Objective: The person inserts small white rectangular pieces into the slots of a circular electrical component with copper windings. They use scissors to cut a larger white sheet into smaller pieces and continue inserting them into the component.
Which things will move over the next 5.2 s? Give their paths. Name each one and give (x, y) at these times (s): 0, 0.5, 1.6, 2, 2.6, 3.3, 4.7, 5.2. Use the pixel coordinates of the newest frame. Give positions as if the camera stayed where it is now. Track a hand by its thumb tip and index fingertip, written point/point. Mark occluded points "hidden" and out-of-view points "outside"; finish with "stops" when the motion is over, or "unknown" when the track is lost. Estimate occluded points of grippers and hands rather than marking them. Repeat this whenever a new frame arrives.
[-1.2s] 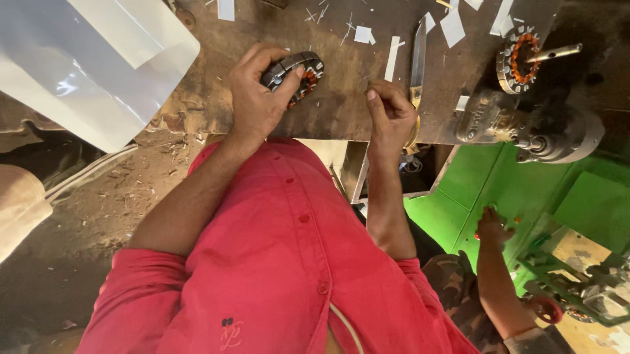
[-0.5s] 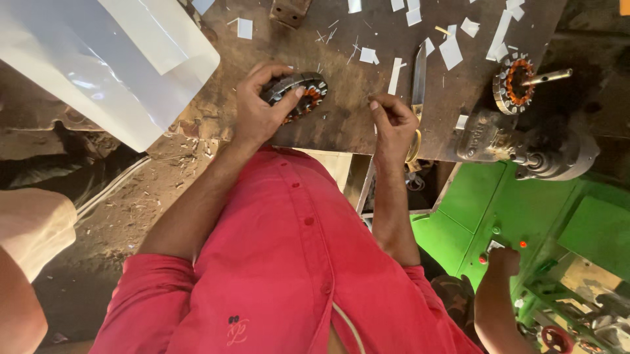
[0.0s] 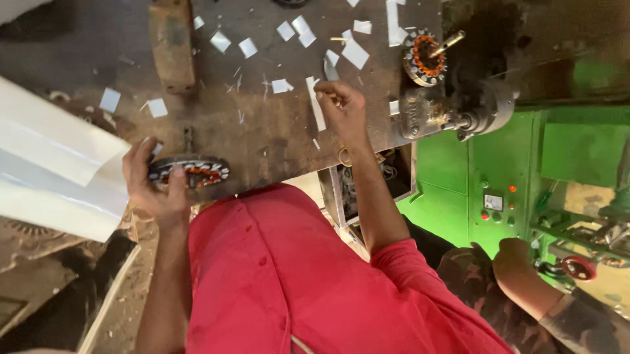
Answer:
circular stator with copper windings and shaft: (189, 173) (188, 164) (186, 151) (195, 157) (207, 165) (200, 149) (188, 154) (187, 151)
small white rectangular insulation piece: hidden hidden outside (374, 25) (256, 150) (247, 126) stops
left hand: (180, 166)/(153, 140) (177, 158)/(141, 140) (179, 149)/(169, 141) (179, 141)/(177, 127) (221, 167)/(200, 120) (201, 153)/(186, 121) (190, 148)/(178, 143) (178, 139)/(172, 136)
right hand: (319, 94)/(317, 88) outside outside (377, 31)/(381, 16) (262, 157)/(262, 154) (222, 124)/(221, 107) (222, 138)/(219, 132) (268, 131)/(267, 126)

